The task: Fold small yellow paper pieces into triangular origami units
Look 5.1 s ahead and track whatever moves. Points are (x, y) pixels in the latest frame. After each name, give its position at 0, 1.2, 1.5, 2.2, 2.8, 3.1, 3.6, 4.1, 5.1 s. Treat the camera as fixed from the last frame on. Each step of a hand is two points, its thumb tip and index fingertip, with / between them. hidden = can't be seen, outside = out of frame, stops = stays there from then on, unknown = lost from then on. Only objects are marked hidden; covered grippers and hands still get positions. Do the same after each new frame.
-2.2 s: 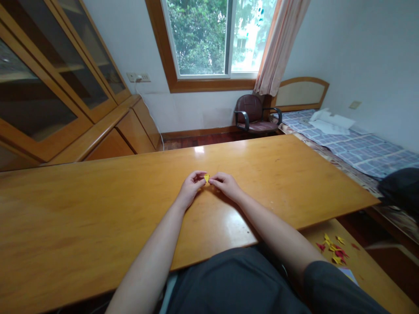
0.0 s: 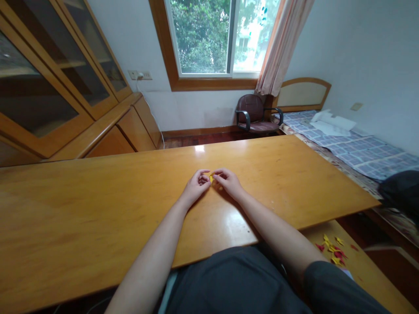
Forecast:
left hand: (211, 183)/(209, 173) (211, 182)/(210, 173) (211, 185)/(211, 173) (210, 182)/(213, 179) (211, 182)/(214, 181) (210, 183)/(215, 180) (209, 180)/(212, 180) (210, 180)/(212, 179) (208, 177)/(206, 177)

